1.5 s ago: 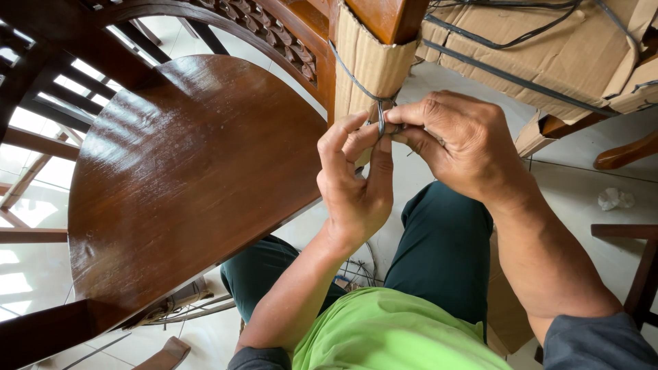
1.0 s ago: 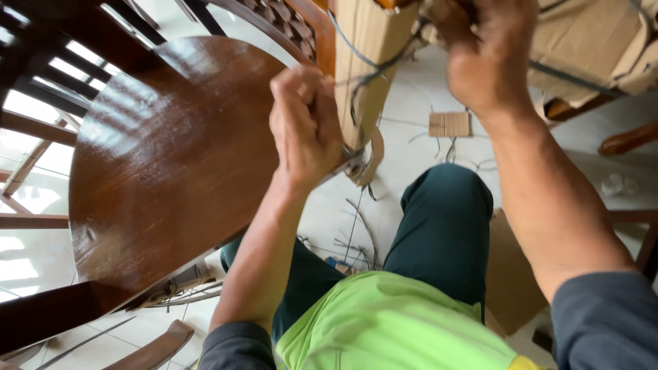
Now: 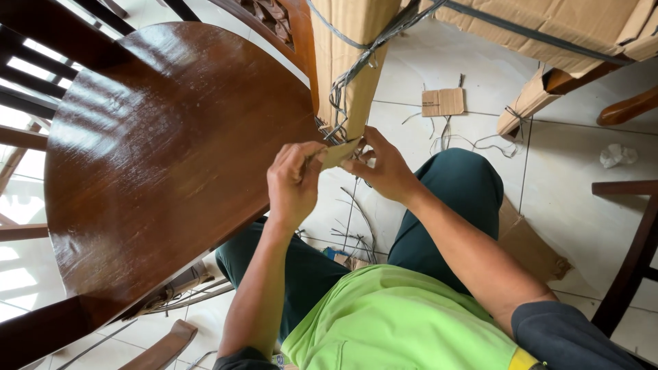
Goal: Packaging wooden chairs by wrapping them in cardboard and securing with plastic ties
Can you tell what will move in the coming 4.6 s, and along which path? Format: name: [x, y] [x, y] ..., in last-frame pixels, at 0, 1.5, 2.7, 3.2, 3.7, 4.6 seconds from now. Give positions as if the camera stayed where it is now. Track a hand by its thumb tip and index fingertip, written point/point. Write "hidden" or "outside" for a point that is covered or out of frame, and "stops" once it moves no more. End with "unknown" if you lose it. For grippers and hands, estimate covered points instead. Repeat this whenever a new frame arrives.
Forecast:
small cardboard strip: [337, 153] hidden hidden [319, 133] [319, 124] hidden
thin grey plastic tie: [481, 144] [481, 144] [522, 171] [507, 96] [512, 132] [516, 169]
left hand: [323, 155]/[326, 154] [359, 136]/[331, 120] [345, 151]/[312, 103] [346, 145]/[310, 92] [349, 140]/[314, 83] [333, 166]/[317, 125]
right hand: [340, 164]/[347, 131] [402, 114]/[378, 97] [550, 126]/[548, 127] [538, 26]/[534, 37] unknown

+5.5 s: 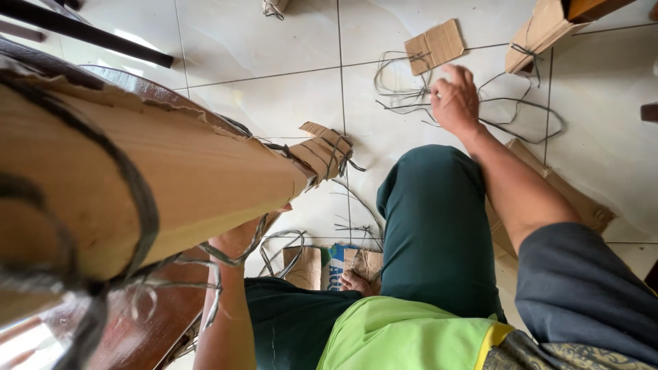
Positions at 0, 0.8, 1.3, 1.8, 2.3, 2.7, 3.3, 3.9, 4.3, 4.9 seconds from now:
small cardboard strip: hidden [230, 205] [238, 201] [236, 205] [233, 211] [237, 194] hidden hidden [241, 189] [235, 199]
thin grey plastic tie: [529, 118] [446, 57] [532, 175] [483, 191] [445, 127] [459, 92] [474, 87] stops
short grey plastic tie: [403, 103] [403, 103] [403, 103] [403, 103] [403, 103] [403, 103] [374, 90] [430, 79] [354, 106] [322, 182]
left hand: [283, 202]/[240, 167] [263, 206]/[216, 151] [283, 195]/[230, 152] [284, 203]/[229, 152] [283, 206]/[225, 155] [279, 192]/[229, 156] [274, 188]/[239, 163] [280, 193]/[238, 163] [274, 187]/[233, 148] [257, 185]/[187, 137]
right hand: [434, 95]/[437, 96] [463, 6]/[463, 4] [590, 184]/[581, 189] [450, 300]/[448, 300] [427, 139]/[444, 125] [468, 98]/[469, 99] [385, 122]/[376, 104] [419, 74]/[416, 53] [344, 92]/[340, 87] [272, 124]/[277, 124]

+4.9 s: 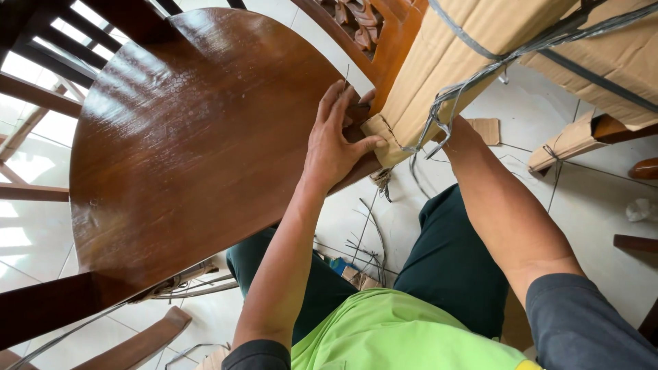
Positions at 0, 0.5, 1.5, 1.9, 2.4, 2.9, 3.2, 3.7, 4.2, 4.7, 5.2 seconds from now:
short grey plastic tie: [415, 170] [421, 174] [430, 168] [390, 178] [390, 179] [406, 179] [418, 180] [426, 180] [435, 185] [425, 192] [418, 190]
left hand: [388, 142]/[352, 89] [387, 145]/[357, 114] [386, 147]/[345, 150] [387, 155]/[361, 173] [395, 162]/[384, 188] [415, 178]/[418, 191] [418, 177]/[422, 194] [411, 176]/[421, 187] [409, 168]/[421, 172] [400, 175]/[403, 182] [406, 188]/[412, 199]
right hand: [394, 115]/[393, 119] [408, 129]/[411, 137] [434, 164]/[421, 172] [412, 176]/[396, 188] [385, 188]/[379, 195] [399, 193]/[411, 174] [407, 189]/[421, 178] [417, 188]/[415, 184] [447, 239]/[442, 244] [454, 264]/[448, 267] [447, 223]/[440, 221]

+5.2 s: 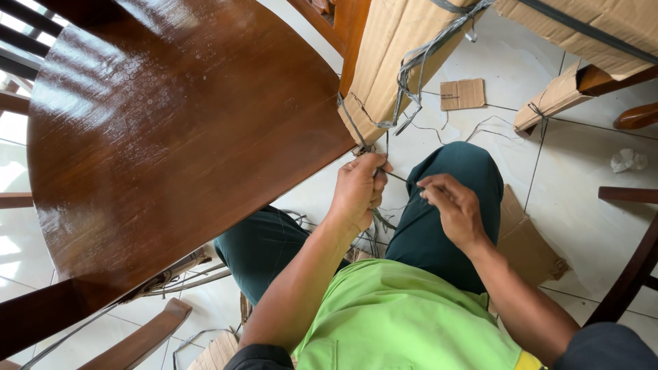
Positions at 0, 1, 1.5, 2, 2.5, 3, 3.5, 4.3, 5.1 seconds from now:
short grey plastic tie: [376, 164] [369, 160] [386, 152] [374, 129] [374, 134] stops
left hand: [383, 158]/[389, 170] [380, 168]/[384, 161] [384, 167]/[384, 166] [338, 159]/[340, 158] [355, 150]/[361, 155] [390, 157]/[394, 160] [390, 158]/[396, 159] [380, 151]/[385, 153] [377, 167]/[364, 154]
right hand: [429, 190]/[422, 189] [387, 153]/[369, 156] [469, 112]/[453, 127] [419, 106]/[418, 107] [415, 136]/[403, 140] [391, 154]/[386, 164] [382, 148]/[386, 147] [407, 157]/[379, 143] [376, 145]/[377, 161]

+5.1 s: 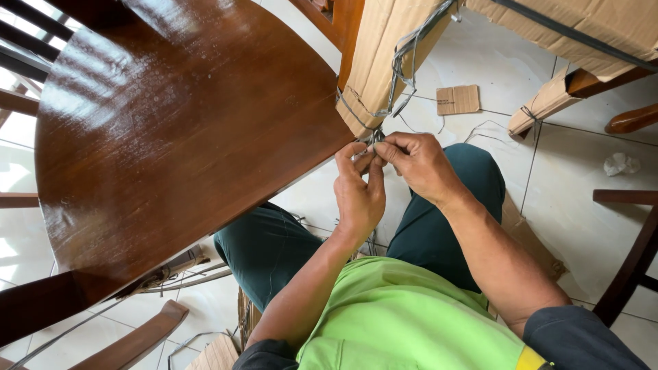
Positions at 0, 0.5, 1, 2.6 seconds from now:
left hand: [376, 163]/[363, 149] [357, 156]/[348, 157] [309, 194]/[305, 183] [189, 285]/[159, 315]
right hand: [375, 140]/[376, 157] [417, 96]/[416, 100] [434, 96]/[427, 91] unknown

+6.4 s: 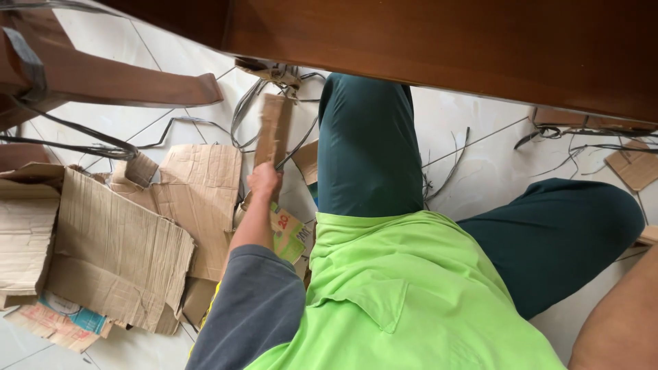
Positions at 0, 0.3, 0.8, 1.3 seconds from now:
long folded cardboard strip with grey tie: [271, 139] [229, 149] [188, 191] [163, 352]
left hand: [279, 174]/[272, 170] [239, 175]/[236, 166] [224, 231]/[211, 207] outside/[152, 353]

